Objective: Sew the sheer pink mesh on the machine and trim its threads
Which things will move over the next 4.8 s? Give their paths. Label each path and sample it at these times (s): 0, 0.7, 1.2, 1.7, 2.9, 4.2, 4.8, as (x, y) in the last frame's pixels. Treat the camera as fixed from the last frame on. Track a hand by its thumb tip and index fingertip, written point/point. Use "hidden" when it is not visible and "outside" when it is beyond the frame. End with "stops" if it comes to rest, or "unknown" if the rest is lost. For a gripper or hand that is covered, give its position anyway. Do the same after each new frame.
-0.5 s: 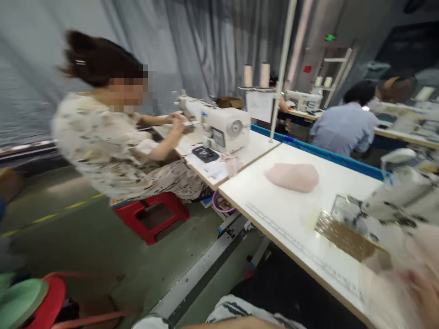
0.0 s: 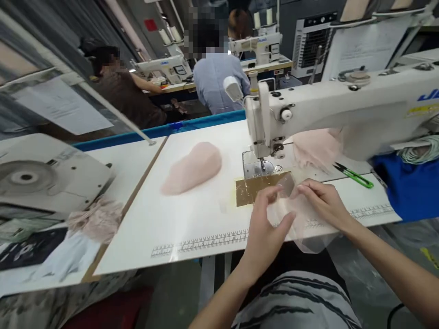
sheer pink mesh piece: (302, 218) (297, 220) (372, 241) (359, 241) (268, 199) (266, 199) (267, 203)
left hand: (293, 216)/(284, 193) (280, 183)/(280, 193) (375, 209)/(368, 225) (370, 204)/(359, 218) (261, 180)/(258, 186) (263, 185)/(266, 177) (264, 189)/(263, 189)
right hand: (299, 188)/(295, 199) (302, 186)/(296, 201) (413, 313)/(421, 323) outside/(429, 287) (266, 177)/(268, 181) (273, 188)/(270, 190) (267, 182)/(266, 184)

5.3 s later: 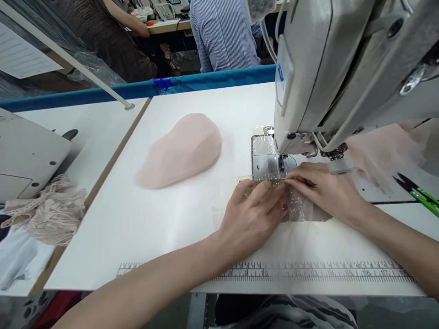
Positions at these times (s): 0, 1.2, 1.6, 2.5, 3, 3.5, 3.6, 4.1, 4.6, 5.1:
sheer pink mesh piece: (296, 212) (294, 202) (294, 200) (290, 207) (291, 188) (295, 185) (293, 193) (287, 193) (287, 186) (287, 180)
left hand: (283, 204)/(288, 195) (283, 193)/(286, 177) (285, 193)/(287, 178) (277, 229)/(274, 219) (270, 190)/(281, 186) (289, 191)/(271, 208) (286, 198)/(276, 209) (280, 214)/(290, 200) (279, 201)/(289, 187) (276, 189)/(285, 179)
right hand: (292, 179)/(289, 179) (298, 182)/(296, 171) (299, 180)/(296, 169) (310, 220)/(312, 228) (314, 189)/(304, 192) (309, 186)/(297, 186) (309, 191)/(300, 196) (308, 197)/(295, 206) (306, 188)/(296, 196) (301, 182)/(293, 179)

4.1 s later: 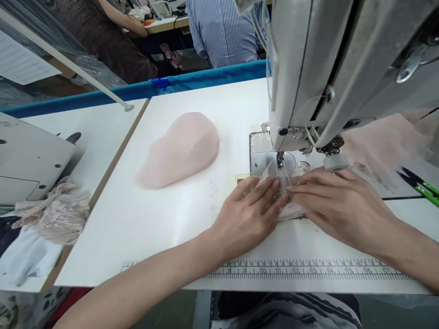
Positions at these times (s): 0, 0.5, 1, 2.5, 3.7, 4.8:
sheer pink mesh piece: (285, 190) (284, 183) (285, 178) (284, 183) (282, 178) (279, 169)
left hand: (278, 212)/(288, 198) (276, 198)/(287, 184) (274, 187)/(282, 176) (277, 201)/(285, 190) (270, 190)/(282, 181) (271, 177)/(280, 170)
right hand: (305, 195)/(293, 204) (304, 185)/(293, 193) (299, 179)/(290, 176) (301, 193)/(290, 196) (299, 183)/(289, 183) (300, 175)/(286, 172)

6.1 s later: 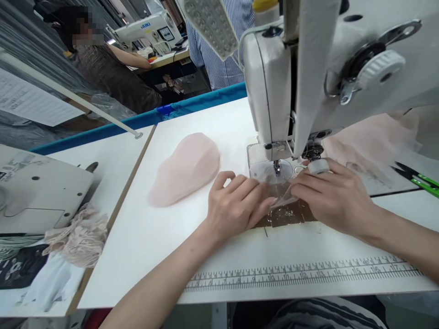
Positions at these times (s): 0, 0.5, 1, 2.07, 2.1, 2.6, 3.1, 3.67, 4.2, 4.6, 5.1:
sheer pink mesh piece: (280, 183) (282, 190) (283, 191) (284, 189) (284, 189) (281, 188) (282, 193) (281, 190) (279, 185) (277, 178) (273, 169)
left hand: (271, 195)/(269, 186) (272, 190)/(280, 183) (279, 198)/(283, 182) (280, 199)/(282, 182) (282, 204)/(283, 183) (275, 201)/(278, 197) (275, 205)/(281, 189) (272, 199)/(279, 185) (275, 204)/(282, 190) (272, 201)/(281, 189) (281, 201)/(278, 182)
right hand: (303, 187)/(288, 196) (287, 200)/(294, 202) (298, 188)/(286, 174) (297, 188)/(286, 175) (297, 188)/(285, 177) (293, 213)/(286, 192) (302, 195)/(289, 202) (302, 192)/(287, 197) (300, 192)/(284, 193) (297, 192)/(285, 191) (297, 188)/(284, 185)

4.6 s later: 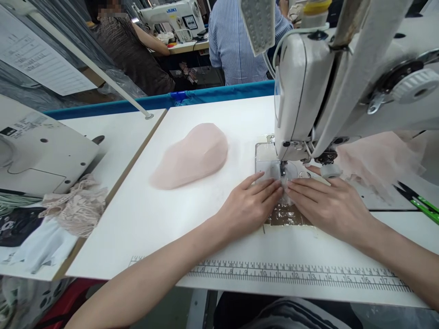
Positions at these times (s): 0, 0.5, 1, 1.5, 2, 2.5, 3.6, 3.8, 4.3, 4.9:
sheer pink mesh piece: (283, 178) (279, 169) (275, 161) (271, 156) (259, 169) (280, 196) (297, 226) (300, 227) (299, 257) (285, 243)
left hand: (275, 199)/(284, 189) (283, 201)/(283, 182) (282, 202)/(280, 182) (282, 190)/(279, 171) (292, 219)/(283, 201) (279, 202)/(273, 197) (282, 204)/(275, 203) (287, 211)/(279, 207) (293, 210)/(291, 217) (287, 220)/(289, 218)
right hand: (300, 194)/(288, 191) (300, 190)/(288, 186) (303, 191)/(288, 185) (302, 185)/(289, 176) (304, 193)/(281, 184) (306, 203)/(293, 217) (302, 193)/(310, 210) (299, 195)/(309, 209) (294, 204)/(294, 205) (292, 207)/(293, 207)

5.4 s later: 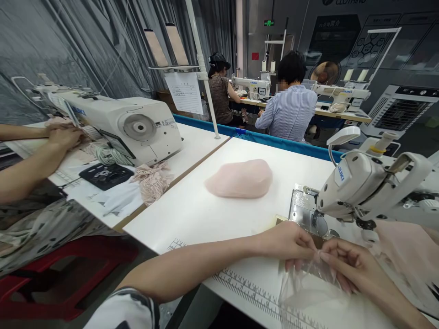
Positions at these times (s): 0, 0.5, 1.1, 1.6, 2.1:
left hand: (319, 261)/(317, 265) (321, 263)/(317, 266) (322, 267)/(317, 269) (321, 269)/(315, 271) (320, 273)/(312, 272)
right hand: (319, 252)/(323, 263) (319, 255)/(324, 266) (321, 256)/(329, 267) (318, 259)/(331, 268) (319, 263)/(330, 269)

